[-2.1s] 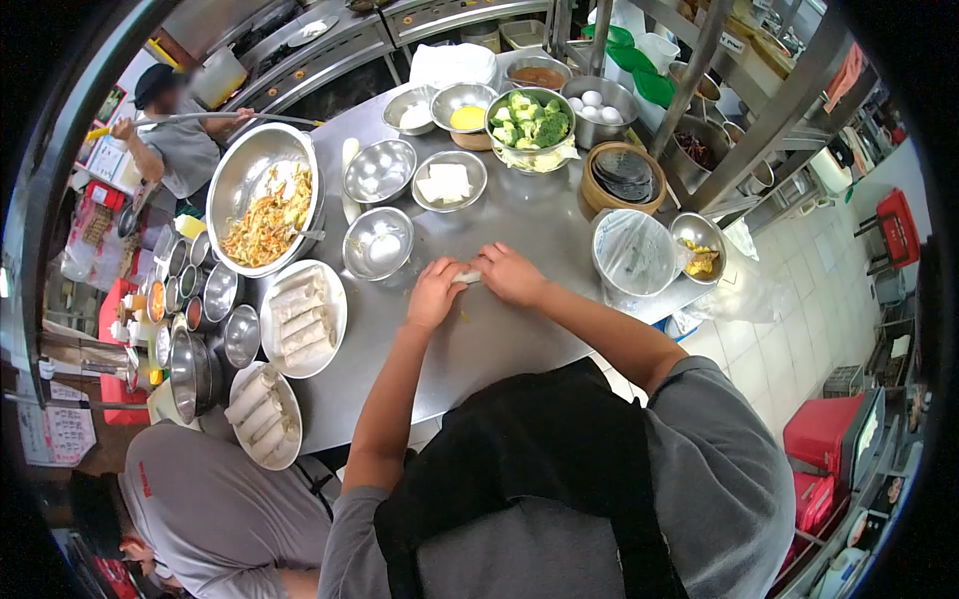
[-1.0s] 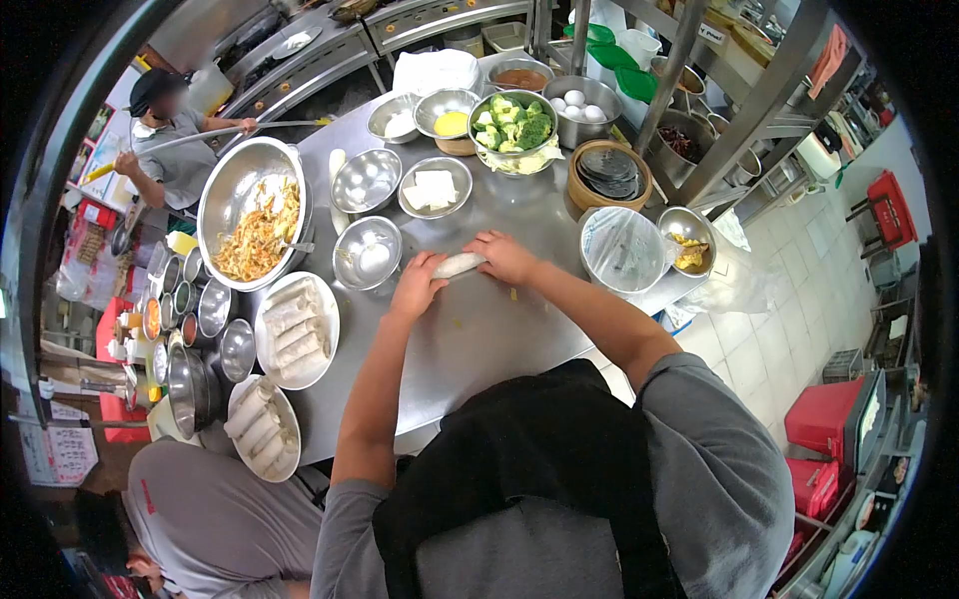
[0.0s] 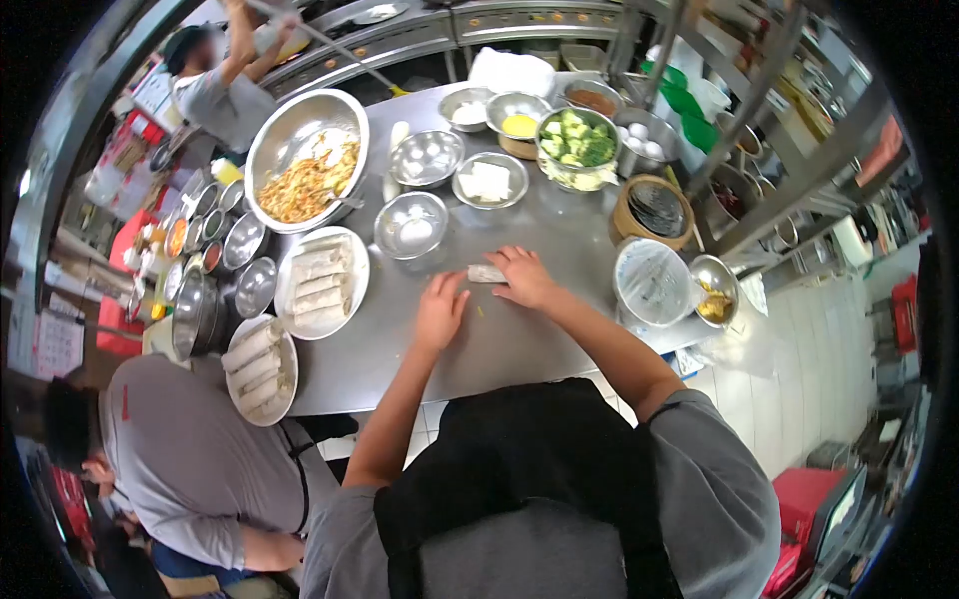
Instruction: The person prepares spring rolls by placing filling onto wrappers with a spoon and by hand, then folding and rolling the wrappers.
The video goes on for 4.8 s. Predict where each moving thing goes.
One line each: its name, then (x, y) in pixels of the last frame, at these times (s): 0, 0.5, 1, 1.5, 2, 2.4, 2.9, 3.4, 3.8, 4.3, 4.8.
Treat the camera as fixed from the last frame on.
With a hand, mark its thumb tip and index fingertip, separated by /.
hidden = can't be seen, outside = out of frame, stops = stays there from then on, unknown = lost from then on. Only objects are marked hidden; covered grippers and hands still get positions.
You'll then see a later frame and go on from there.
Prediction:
rolled spring roll: (487, 274) (484, 272) (305, 274) (303, 284) (317, 283) stops
clear plastic bag of wrappers: (737, 341) (737, 341) (737, 341) (737, 341) (737, 341) (737, 341) (747, 335) (713, 323) (703, 322) (711, 321) (715, 323)
left hand: (466, 293)/(464, 272) (414, 358)/(407, 343) (388, 397)/(378, 385) (373, 413)/(361, 401) (411, 348)/(408, 334) (531, 308)/(541, 291) (551, 335)/(559, 321) (606, 360)/(615, 344) (620, 351)/(633, 335) (626, 356)/(637, 340) (632, 360)/(639, 347)
right hand: (498, 291)/(490, 258) (491, 285)/(479, 265) (318, 284)/(307, 267) (309, 283)/(294, 268) (470, 293)/(462, 269) (612, 352)/(618, 331) (790, 382)/(789, 372) (733, 338)/(737, 337) (727, 327)/(734, 327) (733, 327)/(738, 327) (739, 324)/(740, 322)

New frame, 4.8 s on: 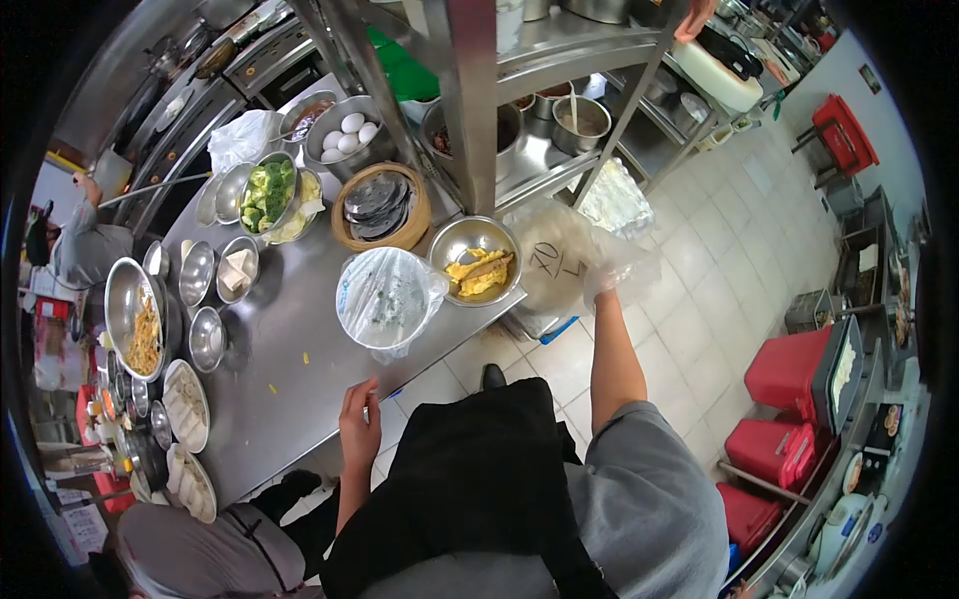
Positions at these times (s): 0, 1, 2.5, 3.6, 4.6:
clear plastic bag of wrappers: (566, 258) (518, 305) stops
thin round spring roll wrapper: hidden (448, 259) (227, 399) (256, 388) (262, 382)
creased white spring roll wrapper: hidden hidden (250, 424) (229, 457) (230, 460)
left hand: (373, 398)/(375, 382) (294, 457)/(287, 438) (224, 443)/(231, 429) (228, 464)/(209, 455) (248, 403)/(244, 403)
right hand: (588, 252)/(592, 246) (458, 291)/(461, 260) (229, 377)/(231, 377) (257, 344)/(254, 327) (291, 344)/(289, 333)

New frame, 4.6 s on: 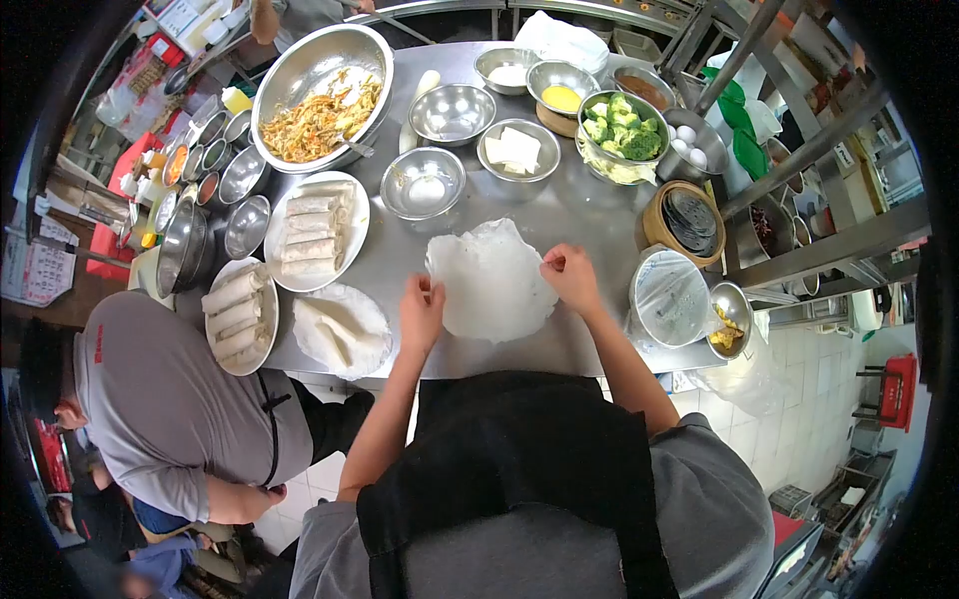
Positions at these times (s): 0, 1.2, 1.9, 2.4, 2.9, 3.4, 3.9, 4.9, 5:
metal spoon: (357, 147) (357, 147) (357, 147) (357, 147) (343, 134) (322, 79) (332, 86) (349, 95) (347, 94)
thin round spring roll wrapper: (489, 280) (489, 261) (484, 264) (489, 260) (488, 270) stops
left hand: (444, 287)/(431, 283) (462, 286)/(451, 272) (453, 298)/(448, 278) (503, 306)/(505, 285) (481, 283)/(486, 264) (428, 289)/(435, 274) (301, 170)/(303, 168) (322, 190)/(307, 186) (326, 197)/(310, 191)
right hand: (547, 267)/(550, 255) (533, 267)/(534, 262) (519, 262)/(525, 260) (533, 223)/(533, 220) (342, 161)/(342, 148) (337, 79)/(337, 80) (340, 93)/(337, 94) (343, 98)/(349, 98) (347, 94)/(353, 93)

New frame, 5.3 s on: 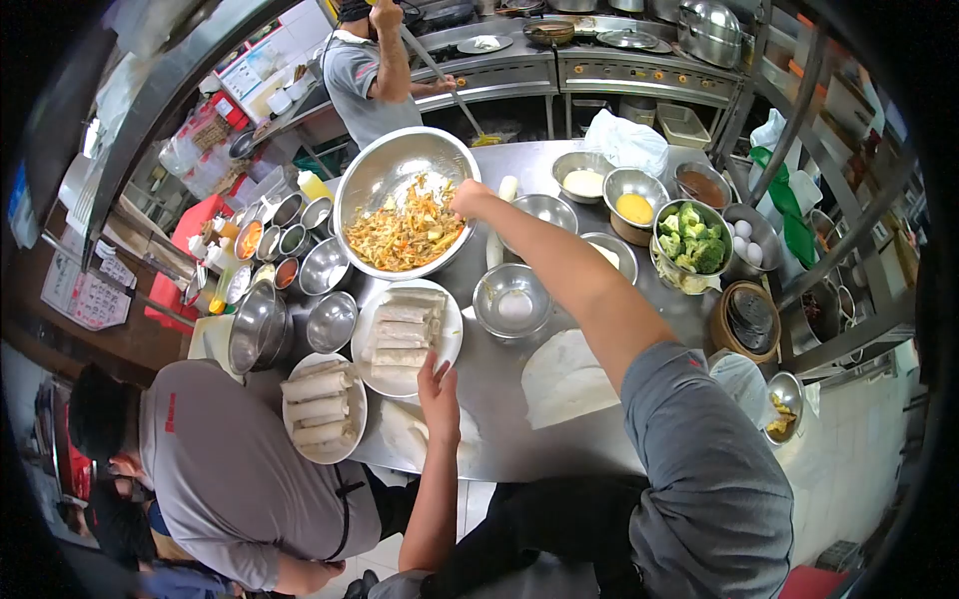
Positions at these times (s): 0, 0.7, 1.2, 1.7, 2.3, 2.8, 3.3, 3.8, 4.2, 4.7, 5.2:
metal spoon: (450, 207) (448, 212) (500, 232) (607, 371) (621, 375) (605, 340) (441, 206) (434, 217) (442, 211) (543, 275) (617, 379)
left hand: (452, 372)/(432, 351) (485, 393)/(468, 371) (535, 426)/(541, 410) (550, 436)/(557, 418) (570, 409)/(570, 393) (572, 405)/(568, 383) (575, 399)/(576, 389) (574, 399)/(578, 383) (575, 401)/(579, 382) (568, 410)/(561, 381) (571, 410)/(564, 383)
right hand: (456, 207)/(460, 207) (452, 223)/(446, 214) (539, 225)/(526, 224) (630, 367)/(619, 361) (640, 382)/(633, 375) (641, 345)/(630, 340) (465, 216)/(458, 212) (448, 214)/(449, 221) (458, 210)/(449, 212) (584, 273)/(570, 270) (645, 384)/(634, 377)

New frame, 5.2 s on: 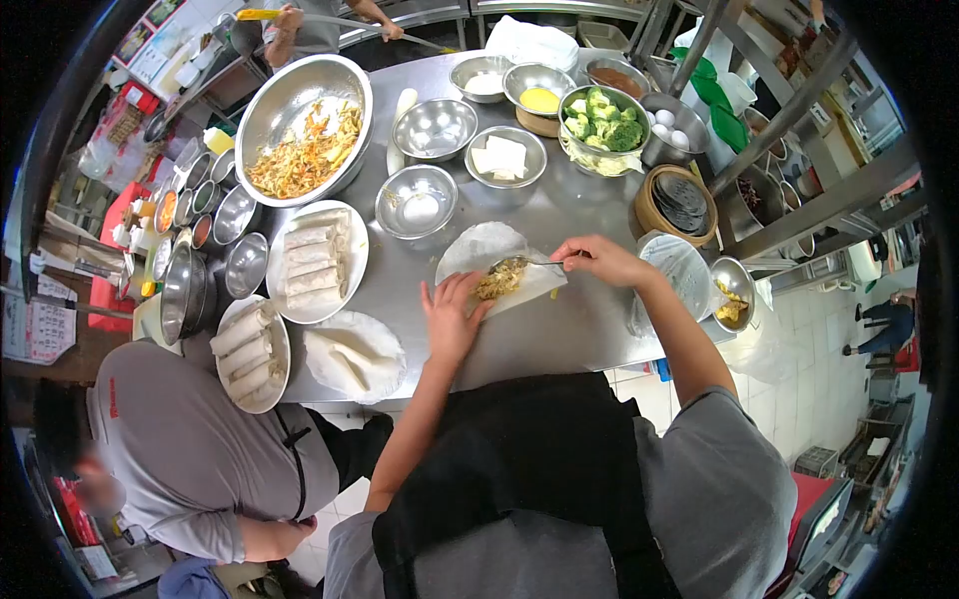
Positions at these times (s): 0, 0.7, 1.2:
metal spoon: (532, 264) (342, 151) (351, 165)
right hand: (566, 267)/(552, 261) (378, 159)/(369, 154) (455, 231)/(450, 223)

